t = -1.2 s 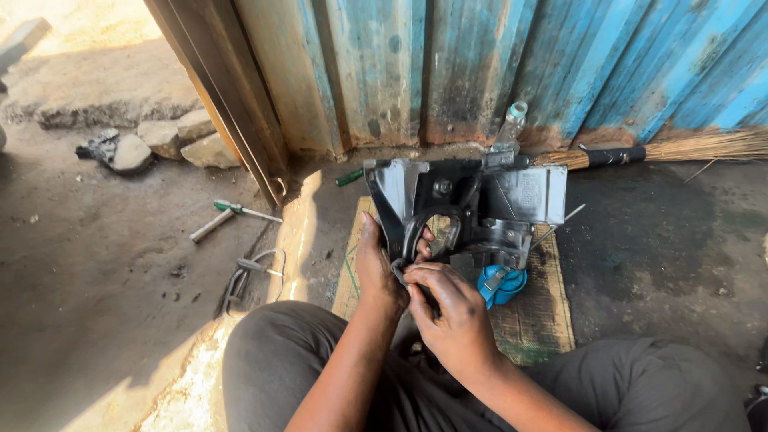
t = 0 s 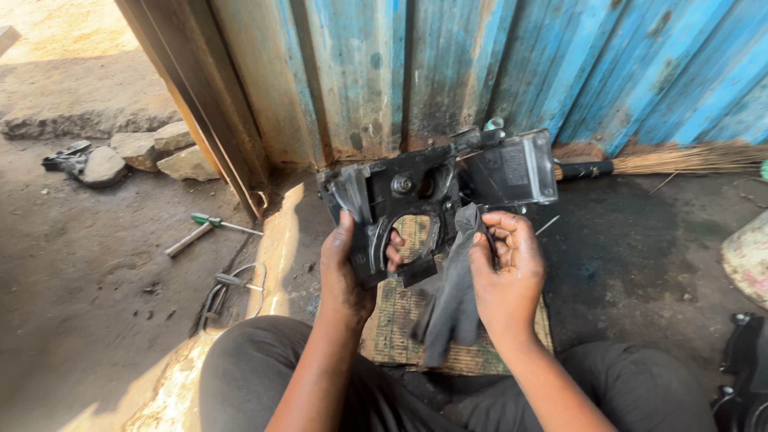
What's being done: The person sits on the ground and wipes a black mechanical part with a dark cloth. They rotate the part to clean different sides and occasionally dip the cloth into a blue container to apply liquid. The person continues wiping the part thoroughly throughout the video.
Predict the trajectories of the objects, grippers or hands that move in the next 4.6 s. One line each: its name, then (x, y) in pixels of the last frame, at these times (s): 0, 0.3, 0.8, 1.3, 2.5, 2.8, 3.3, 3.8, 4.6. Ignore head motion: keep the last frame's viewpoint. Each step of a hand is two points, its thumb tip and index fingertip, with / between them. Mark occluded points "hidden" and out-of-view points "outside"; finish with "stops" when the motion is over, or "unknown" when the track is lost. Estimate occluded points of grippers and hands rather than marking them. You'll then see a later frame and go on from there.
black plastic engine shroud: (432, 198) (446, 190) (478, 213) (465, 236) (465, 232) (461, 230) (461, 225) (464, 239) (463, 227)
dark grey cloth: (454, 288) (463, 277) (464, 307) (464, 278) (505, 295) (517, 272) (484, 284) (502, 372) (519, 333)
left hand: (344, 213)/(382, 219) (362, 214)/(389, 230) (386, 221)/(409, 234) (394, 236)/(413, 271) (434, 307)/(447, 277) (437, 305)/(448, 279) (441, 304)/(449, 278) (440, 312)/(451, 288) (437, 301)/(453, 277)
right hand: (474, 237)/(485, 218) (468, 232)/(478, 211) (456, 221)/(469, 199) (491, 215)/(503, 210) (516, 216)/(520, 204) (519, 240)/(525, 224) (489, 272)/(500, 267) (500, 286)/(501, 279) (525, 277)/(532, 261)

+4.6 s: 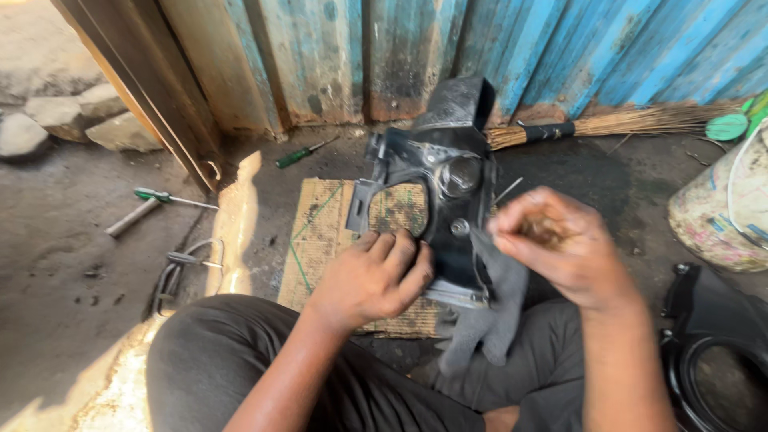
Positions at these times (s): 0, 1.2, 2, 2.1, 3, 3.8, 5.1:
black plastic engine shroud: (434, 192) (401, 172) (403, 175) (407, 177) (414, 187) (410, 195) (428, 192)
dark grey cloth: (492, 300) (462, 289) (452, 279) (458, 265) (400, 271) (389, 294) (418, 266)
left hand: (408, 271)/(424, 245) (381, 263)/(392, 206) (408, 251)/(383, 191) (411, 231)/(371, 190) (320, 194)/(365, 215) (330, 200)/(360, 227) (355, 203)/(374, 235)
right hand: (498, 242)/(506, 225) (479, 242)/(489, 232) (484, 215)/(493, 202) (508, 199)/(516, 186) (404, 217)/(407, 214) (385, 237)/(388, 226) (440, 215)/(446, 212)

